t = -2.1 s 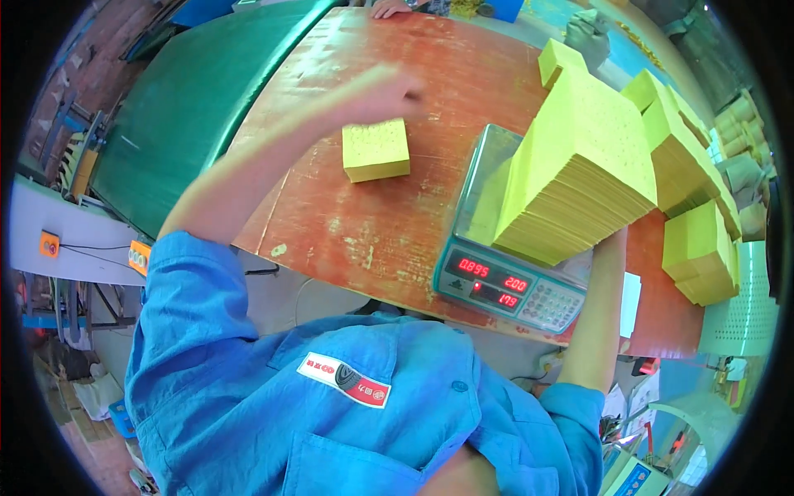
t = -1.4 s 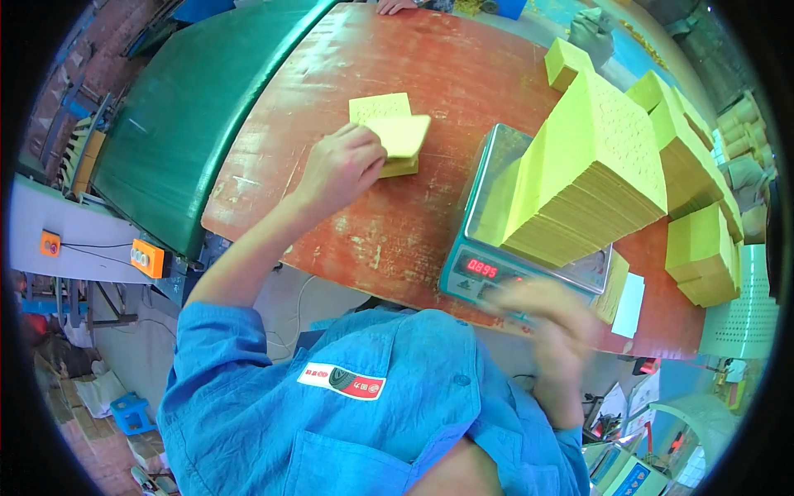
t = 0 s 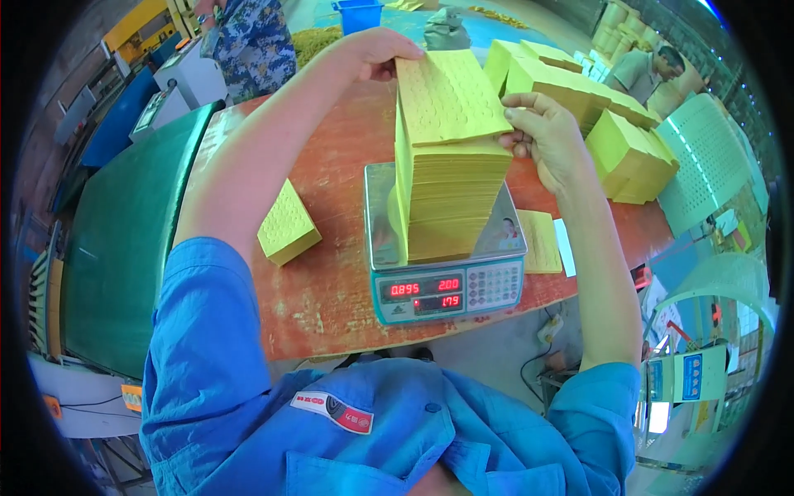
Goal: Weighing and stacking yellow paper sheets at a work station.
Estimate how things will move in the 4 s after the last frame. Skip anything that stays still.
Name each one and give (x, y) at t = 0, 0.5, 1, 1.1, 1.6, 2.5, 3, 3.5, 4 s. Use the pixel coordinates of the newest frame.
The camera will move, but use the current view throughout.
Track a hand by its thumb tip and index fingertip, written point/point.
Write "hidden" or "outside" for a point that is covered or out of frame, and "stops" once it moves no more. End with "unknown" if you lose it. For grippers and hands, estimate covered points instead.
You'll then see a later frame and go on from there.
tall stack of yellow paper: (449, 174) (449, 174) (449, 174) (449, 174) (449, 174) (444, 208) (403, 182) (407, 188) (432, 217)
few yellow paper sheets: (452, 97) (451, 114) (453, 115) (451, 115) (436, 115) hidden hidden hidden hidden
left hand: (424, 52)/(420, 55) (426, 75)/(418, 80) (427, 79)/(424, 84) (424, 79)/(421, 84) (285, 92)/(285, 107) (366, 67)/(347, 104) (404, 110)/(402, 125) (380, 136)/(382, 152) (405, 166)/(408, 179)
right hand: (510, 108)/(505, 103) (510, 123)/(502, 114) (515, 139)/(509, 131) (513, 143)/(508, 133) (557, 175)/(549, 169) (524, 170)/(510, 171) (452, 149)/(428, 152) (483, 224)/(469, 222) (492, 273)/(468, 270)

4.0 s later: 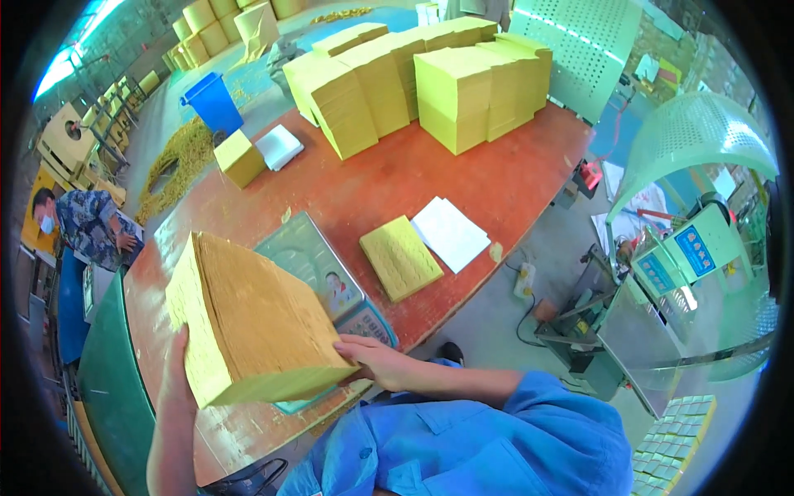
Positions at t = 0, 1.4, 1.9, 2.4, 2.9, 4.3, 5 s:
tall stack of yellow paper: (254, 322) (412, 114) stops
short stack of yellow paper: (193, 366) (193, 366) (193, 366) (213, 387) (232, 424) stops
thin stack of yellow paper: (401, 258) (401, 258) (401, 258) (394, 260) (415, 299) (299, 438) (251, 408)
left hand: (180, 322)/(207, 312) (409, 88)/(393, 103) (177, 342)/(156, 353) (224, 398)/(194, 371) (314, 450)/(301, 443) (261, 476)/(270, 472) (250, 460)/(279, 451)
right hand: (336, 340)/(321, 344) (464, 163)/(449, 167) (418, 234)/(402, 229) (413, 273)/(407, 253) (396, 295)/(388, 268) (285, 430)/(276, 423) (217, 400)/(208, 381)

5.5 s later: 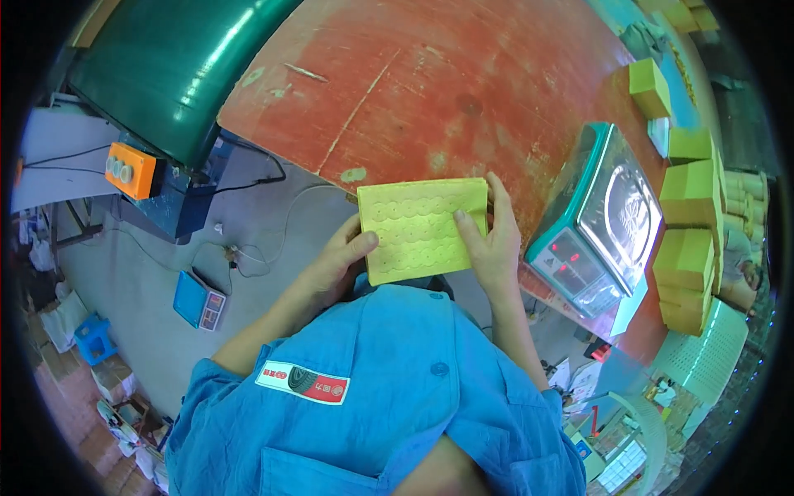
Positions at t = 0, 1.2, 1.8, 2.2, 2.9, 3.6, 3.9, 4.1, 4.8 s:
short stack of yellow paper: (423, 232) (449, 128) (470, 146) (472, 148) (481, 149) (489, 156) (501, 182) (512, 202) (648, 285)
left hand: (380, 234)/(392, 215) (404, 114)/(421, 111) (433, 149)/(446, 104) (442, 136)/(448, 98) (458, 145)/(469, 119) (456, 134)/(470, 94) (513, 119)/(505, 120) (512, 137)/(496, 151) (656, 257)/(644, 247)
right hand: (461, 214)/(492, 178) (492, 164)/(487, 139) (498, 173)/(511, 135) (493, 184)/(508, 146) (495, 185)/(508, 147) (505, 182)/(501, 156) (520, 197)/(495, 171) (543, 219)/(516, 193) (641, 311)/(639, 289)

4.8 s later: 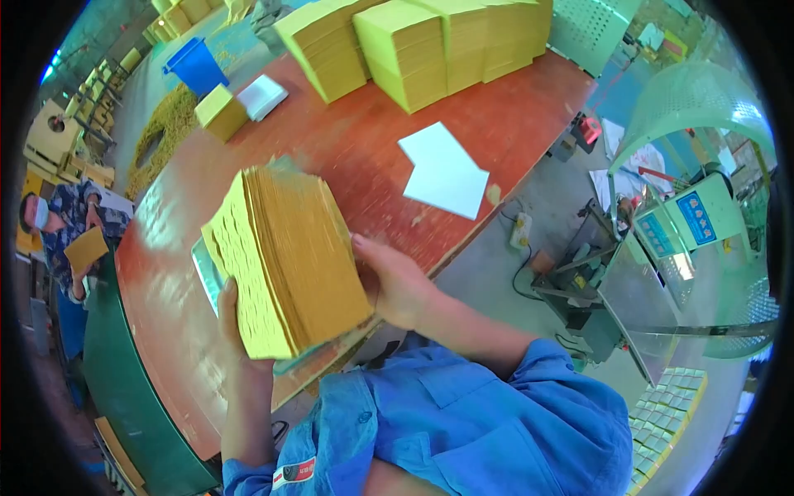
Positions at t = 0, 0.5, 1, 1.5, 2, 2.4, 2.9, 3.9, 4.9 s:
short stack of yellow paper: (285, 260) (341, 150) (349, 142) stops
left hand: (228, 281)/(252, 260) (321, 150)/(326, 152) (385, 159)/(349, 127) (255, 419)/(257, 420) outside outside stops
right hand: (353, 238)/(325, 240) (444, 195)/(447, 172) (452, 189)/(452, 162) (440, 252)/(425, 244) (344, 380)/(336, 384) (312, 442)/(308, 445) (236, 383)/(223, 374) unknown

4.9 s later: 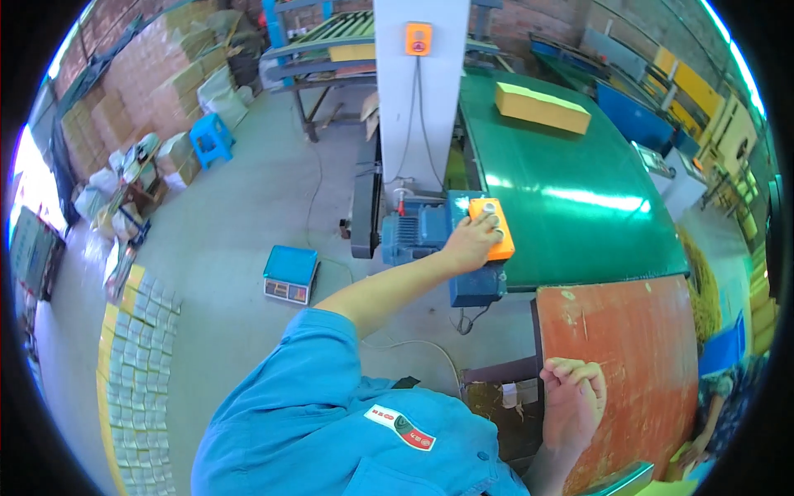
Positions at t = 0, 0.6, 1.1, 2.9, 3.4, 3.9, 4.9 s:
left hand: (483, 250)/(498, 237) (485, 247)/(498, 237) (478, 249)/(492, 236) (476, 248)/(491, 232) (474, 238)/(490, 220) (473, 235)/(490, 221) (475, 230)/(490, 216)
right hand: (582, 382)/(573, 381) (536, 378)/(531, 371) (634, 405)/(536, 363) unknown

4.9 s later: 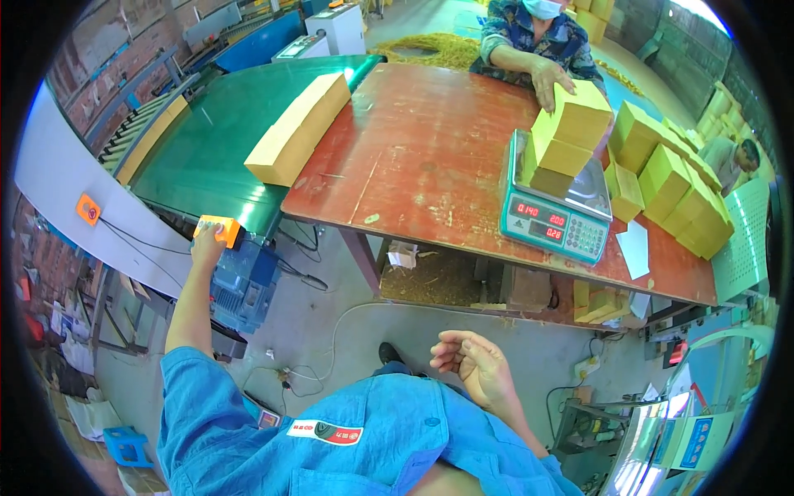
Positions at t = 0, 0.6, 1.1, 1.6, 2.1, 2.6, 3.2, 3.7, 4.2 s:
block of yellow paper sheets: (278, 157) (278, 157) (278, 157) (278, 157) (319, 138) (419, 209) (459, 208) (540, 176) (536, 176)
left hand: (221, 244)/(217, 226) (223, 244)/(219, 227) (223, 249)/(218, 230) (219, 245)/(217, 232) (267, 146)/(268, 155) (393, 198)/(384, 204) (445, 247)/(447, 210) (444, 239)/(441, 205) (447, 237)/(443, 205)
right hand: (467, 342)/(445, 336) (468, 340)/(446, 334) (413, 294)/(393, 294) (390, 265)/(372, 264) (390, 273)/(376, 272) (419, 247)/(399, 244) (449, 257)/(429, 256) (465, 273)/(451, 277) (475, 274)/(460, 276)

